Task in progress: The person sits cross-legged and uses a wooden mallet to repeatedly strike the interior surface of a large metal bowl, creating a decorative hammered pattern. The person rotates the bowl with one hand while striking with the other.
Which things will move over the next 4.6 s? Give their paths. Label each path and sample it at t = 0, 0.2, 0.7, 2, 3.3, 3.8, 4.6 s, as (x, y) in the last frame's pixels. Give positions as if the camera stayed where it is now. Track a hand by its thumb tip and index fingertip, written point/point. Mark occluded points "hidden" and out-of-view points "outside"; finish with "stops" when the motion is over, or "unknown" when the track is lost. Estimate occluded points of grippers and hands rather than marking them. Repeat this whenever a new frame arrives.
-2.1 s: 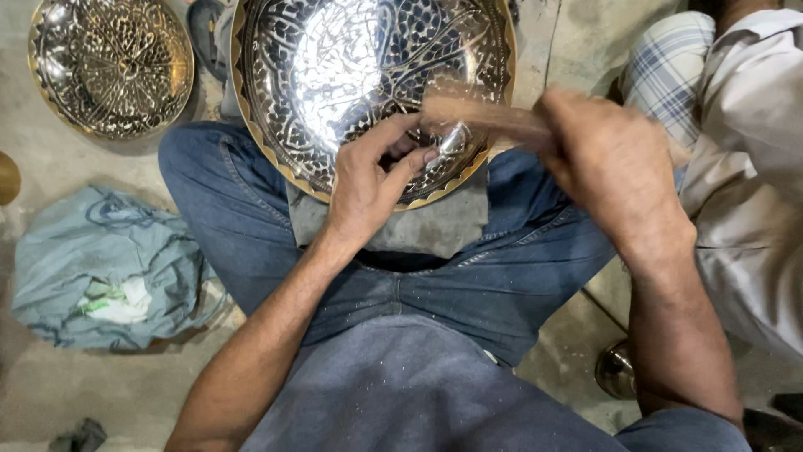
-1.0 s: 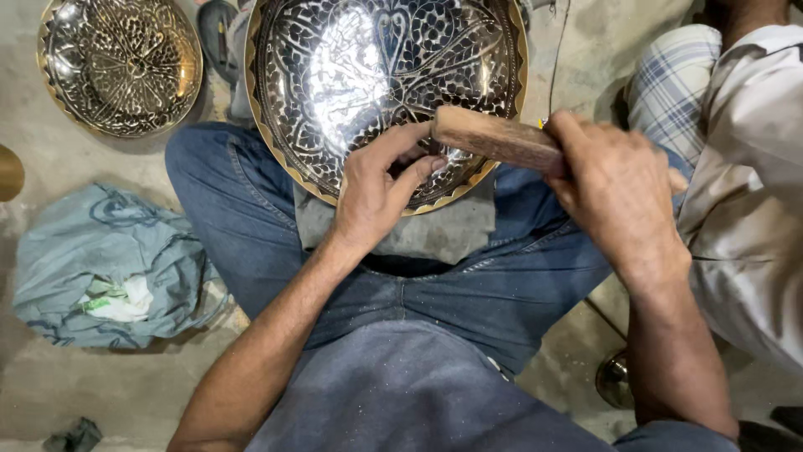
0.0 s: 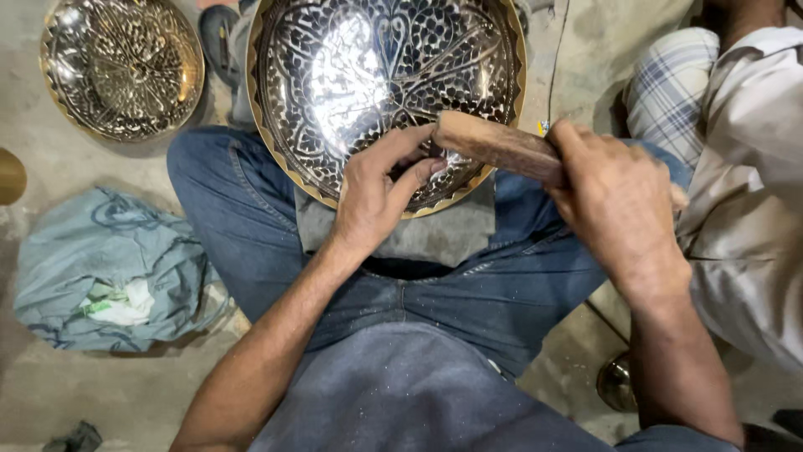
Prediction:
wooden mallet stick: (542, 158) (542, 160) (549, 163) (541, 196) (553, 190) (537, 190) (532, 196)
small metal chisel: (433, 147) (432, 147) (435, 149) (455, 148) (453, 149) stops
left hand: (437, 164)/(432, 129) (438, 163)/(434, 126) (443, 166)/(441, 131) (453, 171)/(463, 137) (453, 173)/(462, 140) stops
right hand: (552, 182)/(568, 146) (549, 177)/(568, 150) (558, 185)/(573, 157) (536, 236)/(558, 182) (546, 223)/(573, 185) (546, 227)/(562, 176) (541, 238)/(559, 191)

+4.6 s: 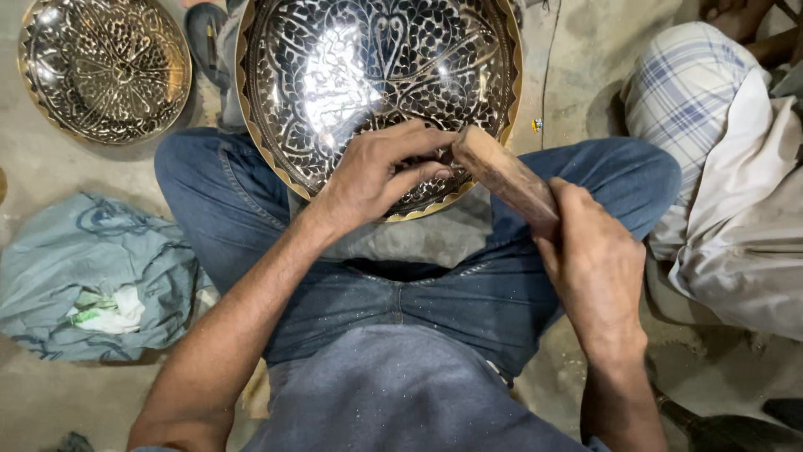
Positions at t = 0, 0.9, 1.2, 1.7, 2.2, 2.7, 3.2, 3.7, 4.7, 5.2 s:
wooden mallet stick: (527, 193) (552, 184) (541, 188) (532, 190) (554, 185) (565, 182) (540, 187) (532, 189) (572, 181) (530, 197)
right hand: (537, 235)/(553, 188) (552, 223)/(579, 177) (543, 233)/(565, 183) (546, 229)/(561, 180) (549, 223)/(578, 176) (553, 221)/(587, 177) (549, 227)/(570, 176) (545, 231)/(561, 182) (548, 229)/(588, 189) (541, 240)/(559, 189)

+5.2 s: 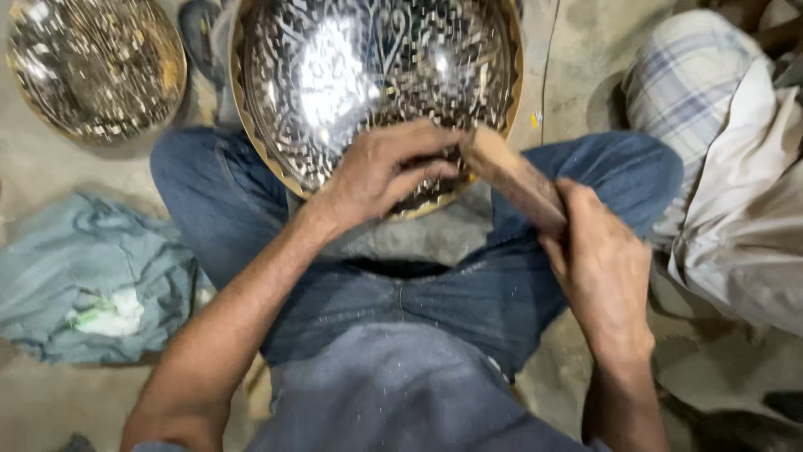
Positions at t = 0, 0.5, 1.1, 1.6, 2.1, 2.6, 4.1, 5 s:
wooden mallet stick: (529, 193) (556, 191) (537, 200) (575, 181) (571, 194) (569, 189) (564, 180) (541, 191)
right hand: (541, 237)/(559, 185) (546, 234)/(581, 183) (548, 242)/(567, 194) (552, 211)/(588, 189) (553, 233)/(593, 185) (550, 230)/(584, 183) (555, 210)/(582, 169) (551, 226)/(571, 185)

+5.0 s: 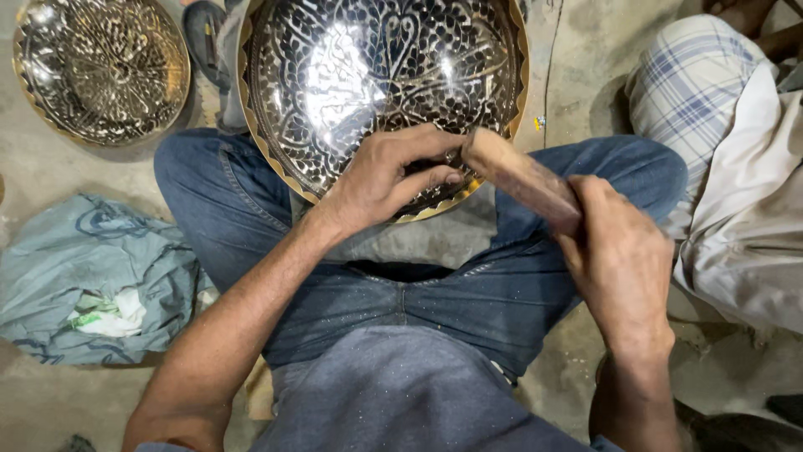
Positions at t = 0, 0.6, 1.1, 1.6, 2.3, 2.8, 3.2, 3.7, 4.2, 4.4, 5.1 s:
wooden mallet stick: (545, 193) (540, 195) (551, 194) (573, 177) (565, 189) (547, 201) (582, 193) (579, 186) (553, 196) (554, 191) (568, 186)
left hand: (457, 179)/(468, 144) (457, 179)/(471, 141) (456, 182)/(472, 149) (456, 184)/(475, 151) (458, 182)/(473, 154) (461, 187)/(478, 150) (462, 188)/(483, 155) (469, 186)/(486, 154) (465, 179)/(478, 146) stops
right hand: (555, 228)/(575, 188) (554, 237)/(571, 192) (560, 231)/(583, 189) (552, 227)/(587, 191) (567, 222)/(595, 185) (557, 241)/(575, 199) (563, 227)/(595, 186) (573, 219)/(599, 184) (558, 232)/(575, 179) (565, 229)/(581, 178) (579, 213)/(596, 178)

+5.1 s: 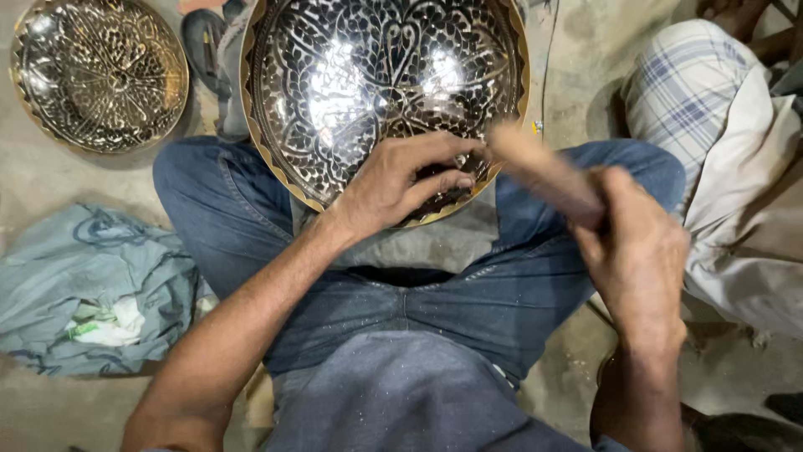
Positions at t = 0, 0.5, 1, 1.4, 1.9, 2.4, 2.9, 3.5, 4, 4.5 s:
wooden mallet stick: (565, 188) (590, 182) (592, 174) (595, 175) (575, 198) (551, 207) (583, 199) (570, 188) (560, 197) (563, 201)
left hand: (465, 184)/(478, 152) (464, 186)/(480, 157) (466, 190)/(482, 157) (466, 188)/(482, 156) (466, 190)/(485, 159) (467, 194)/(484, 153) (465, 189)/(484, 158) (470, 178)/(482, 146) (475, 186)/(488, 154) (480, 190)/(489, 153)
right hand: (577, 215)/(592, 181) (568, 218)/(605, 181) (558, 214)/(594, 185) (560, 205)/(596, 192) (560, 236)/(594, 198) (563, 244)/(580, 207) (561, 229)/(597, 203) (571, 225)/(594, 189) (577, 230)/(596, 193) (571, 237)/(589, 200)

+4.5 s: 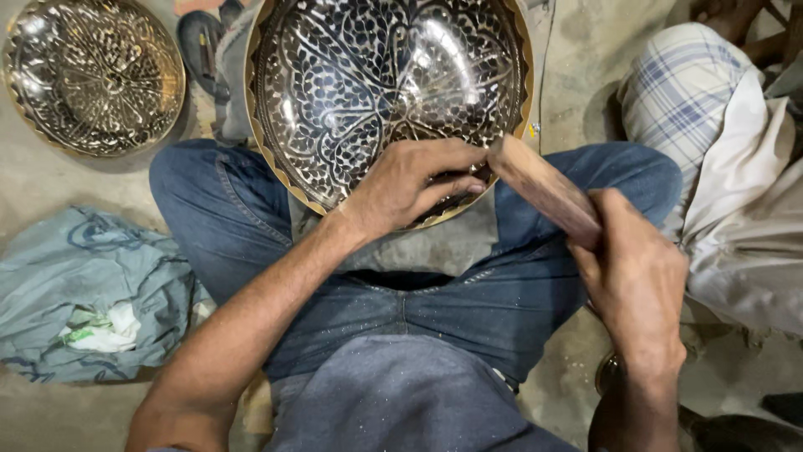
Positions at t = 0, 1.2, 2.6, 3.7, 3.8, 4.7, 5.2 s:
wooden mallet stick: (561, 203) (552, 196) (513, 161) (529, 159) (534, 146) (525, 159) (529, 139)
small metal chisel: (479, 169) (462, 152) (425, 165) (413, 167) stops
left hand: (479, 192)/(488, 156) (464, 177)/(475, 147) (437, 180)/(423, 155) (427, 185)/(411, 159) stops
right hand: (569, 239)/(588, 202) (551, 230)/(576, 196) (498, 197)/(528, 183) (546, 174)/(557, 148) (554, 160)/(567, 136) (555, 182)/(568, 149) (535, 186)/(557, 140)

